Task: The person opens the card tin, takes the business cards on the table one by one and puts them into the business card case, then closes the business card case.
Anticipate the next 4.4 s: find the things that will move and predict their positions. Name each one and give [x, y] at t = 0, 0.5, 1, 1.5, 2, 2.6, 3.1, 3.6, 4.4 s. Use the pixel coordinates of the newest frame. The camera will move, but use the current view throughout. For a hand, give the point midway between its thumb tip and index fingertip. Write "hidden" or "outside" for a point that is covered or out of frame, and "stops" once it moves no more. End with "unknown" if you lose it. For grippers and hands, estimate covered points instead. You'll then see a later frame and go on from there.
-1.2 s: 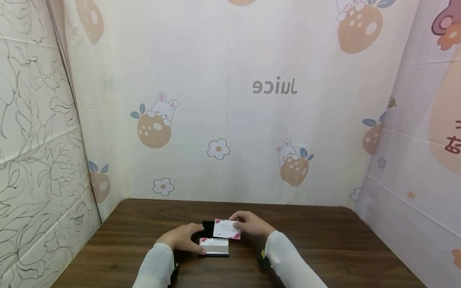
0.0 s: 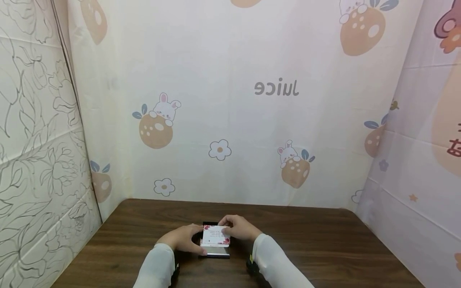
right hand: [227, 232] [226, 233] [225, 236] [225, 245] [228, 243] [234, 248] stops

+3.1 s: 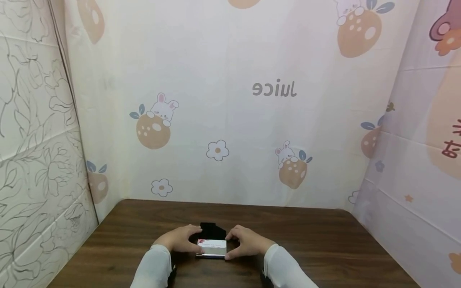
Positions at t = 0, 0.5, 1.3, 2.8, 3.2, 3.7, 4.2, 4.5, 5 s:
left hand: [209, 243] [209, 232] [213, 229] [214, 235] [213, 243] [213, 252] stops

